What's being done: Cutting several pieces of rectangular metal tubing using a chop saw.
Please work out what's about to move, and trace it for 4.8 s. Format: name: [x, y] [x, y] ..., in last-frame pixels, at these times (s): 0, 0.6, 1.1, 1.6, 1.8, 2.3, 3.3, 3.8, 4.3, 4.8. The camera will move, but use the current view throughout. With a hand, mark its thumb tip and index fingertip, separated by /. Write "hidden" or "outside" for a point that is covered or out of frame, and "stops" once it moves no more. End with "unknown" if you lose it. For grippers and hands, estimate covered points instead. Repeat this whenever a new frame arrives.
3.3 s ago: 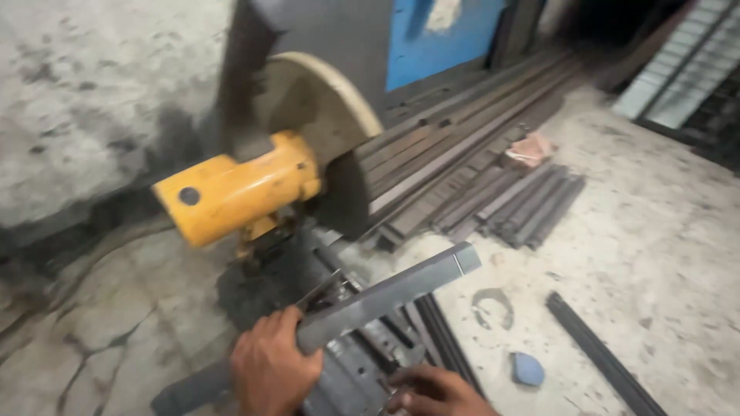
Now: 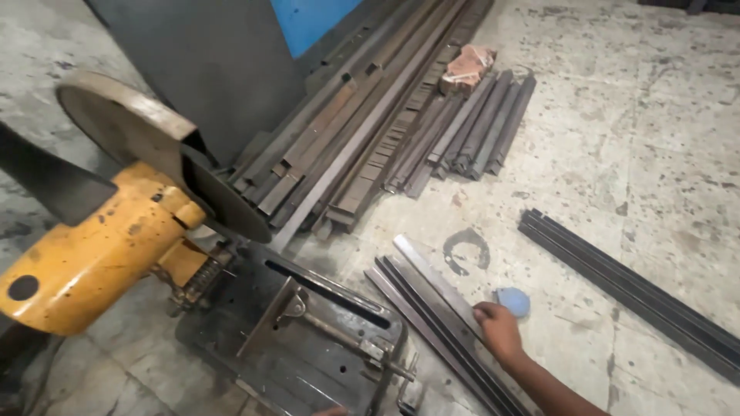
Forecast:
yellow chop saw: [156, 210] [156, 210] [156, 210] [122, 188] [177, 208] [218, 260] [226, 262] [224, 270] [230, 275] [232, 275]
grey metal bar: [476, 324] [353, 317] [202, 389] [189, 392] [200, 383] [191, 406] [184, 404] [184, 411] [202, 402] [196, 409]
right hand: [476, 311]/[475, 308] [380, 344]/[375, 325] [380, 312]/[378, 296] outside [37, 178]/[61, 137] [158, 372]/[167, 298] [204, 371]/[213, 286] [196, 389]/[206, 305] [207, 392]/[210, 327] [218, 384]/[207, 320]

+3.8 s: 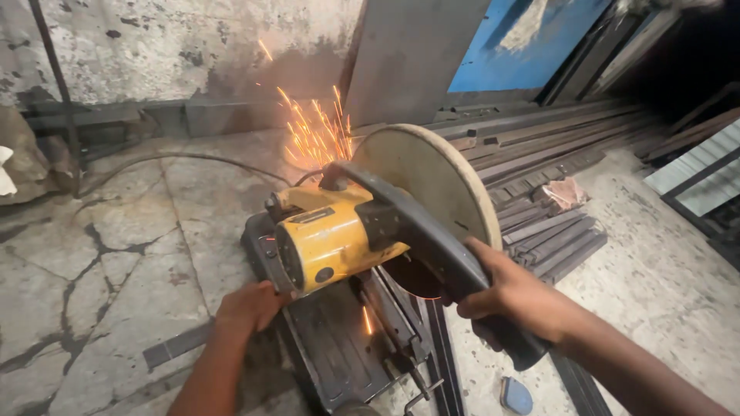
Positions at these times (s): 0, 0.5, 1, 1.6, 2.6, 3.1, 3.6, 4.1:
yellow chop saw: [372, 225] [374, 232] [374, 234] [373, 236] [374, 240] [372, 243] [368, 249] [373, 251]
grey metal bar: [261, 306] [261, 308] [260, 311] [260, 310] [260, 309] [258, 314] [249, 319] [252, 321]
left hand: [292, 293]/[271, 298] [285, 296]/[267, 298] [282, 302]/[268, 297] [287, 295]/[269, 303] [283, 306]/[278, 299] [300, 340]/[291, 332] [305, 354]/[294, 343] [301, 380]/[287, 368]
right hand: [457, 312]/[448, 256] [462, 319]/[449, 273] [464, 319]/[445, 266] [461, 322]/[449, 265] [464, 327]/[447, 278] [463, 334]/[452, 287] [467, 345]/[456, 289] [482, 350]/[470, 303]

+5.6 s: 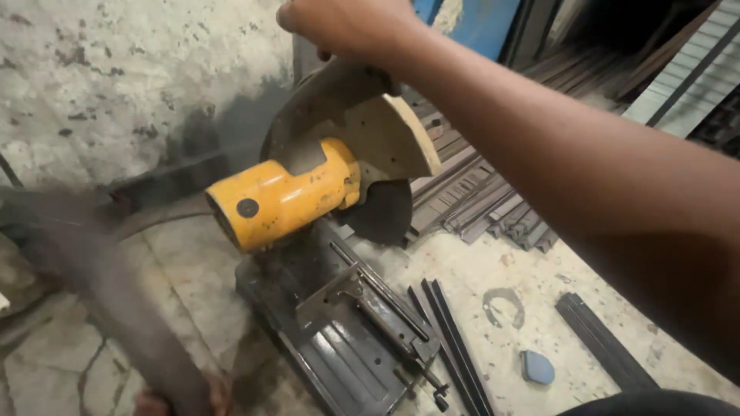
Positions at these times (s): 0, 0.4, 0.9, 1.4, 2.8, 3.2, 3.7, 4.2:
yellow chop saw: [333, 176] [335, 178] [323, 174] [326, 178] [334, 240] stops
grey metal bar: [156, 352] [245, 362] [261, 340] [272, 343] [255, 351] stops
left hand: [174, 371]/[208, 348] [246, 351]/[238, 343] [280, 320]/[269, 320] [303, 312]/[286, 329] [275, 340]/[266, 343] [277, 340]/[268, 343] stops
right hand: [294, 15]/[316, 32] [289, 36]/[306, 44] [270, 35]/[298, 53] [268, 54]/[288, 57] [404, 289]/[391, 246] [411, 297]/[399, 252] [409, 299]/[400, 253] [400, 288]/[392, 246]

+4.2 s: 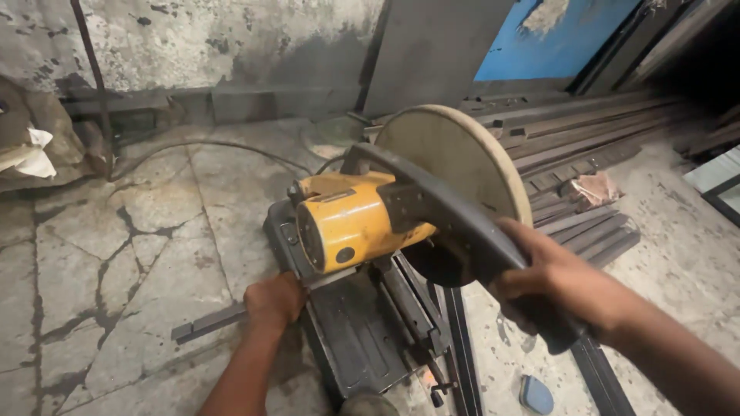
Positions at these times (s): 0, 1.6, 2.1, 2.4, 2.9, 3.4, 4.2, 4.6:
yellow chop saw: [395, 210] [403, 141] [403, 141] [403, 141] [403, 141] [399, 125] [390, 204] [383, 213]
grey metal bar: [280, 295] [279, 290] [281, 290] [286, 289] [289, 282] [288, 268] [284, 277] [279, 287]
left hand: [308, 290]/[292, 290] [303, 287]/[284, 287] [305, 289]/[284, 286] [305, 288]/[285, 287] [304, 283]/[285, 279] [297, 268]/[284, 266] [303, 276]/[289, 273] [302, 277]/[286, 277]

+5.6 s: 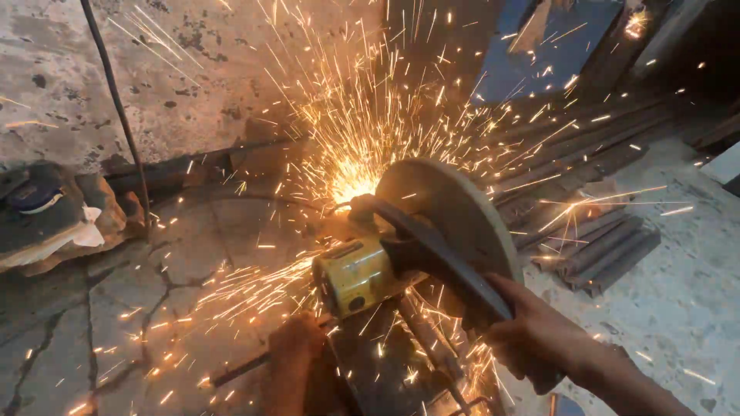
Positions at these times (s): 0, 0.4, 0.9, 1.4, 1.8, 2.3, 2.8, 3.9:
grey metal bar: [306, 340] [308, 337] [300, 327] [301, 331] [300, 329] [300, 325] stops
left hand: [325, 321]/[312, 327] [324, 340]/[313, 340] [316, 343]/[306, 340] [304, 332]/[296, 326] [309, 315]/[301, 316] [300, 318]/[297, 317] [293, 309]/[288, 309] [293, 304]/[291, 310]
right hand: [475, 328]/[472, 283] [481, 328]/[472, 279] [473, 326]/[463, 288] [471, 332]/[458, 279] [468, 330]/[459, 288] [470, 334]/[457, 297] [468, 332]/[454, 292] [465, 331]/[457, 285]

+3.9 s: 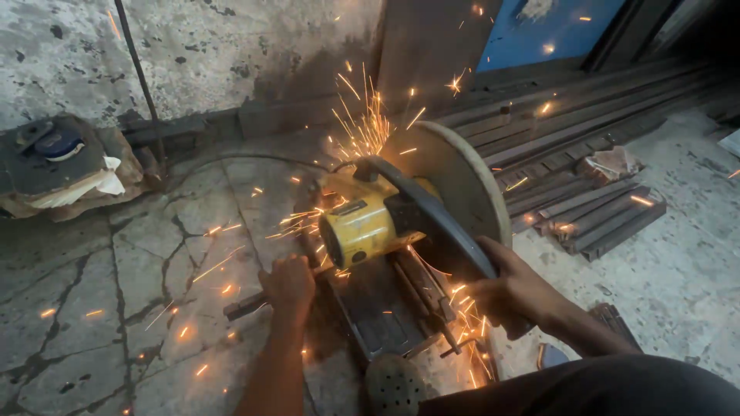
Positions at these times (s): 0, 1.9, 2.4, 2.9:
yellow chop saw: [400, 217] [401, 128] stops
grey metal bar: [312, 275] [322, 284] [321, 287] [325, 289]
left hand: [304, 261]/[302, 266] [334, 285]/[310, 285] [336, 284]/[310, 288] [347, 296]/[331, 294]

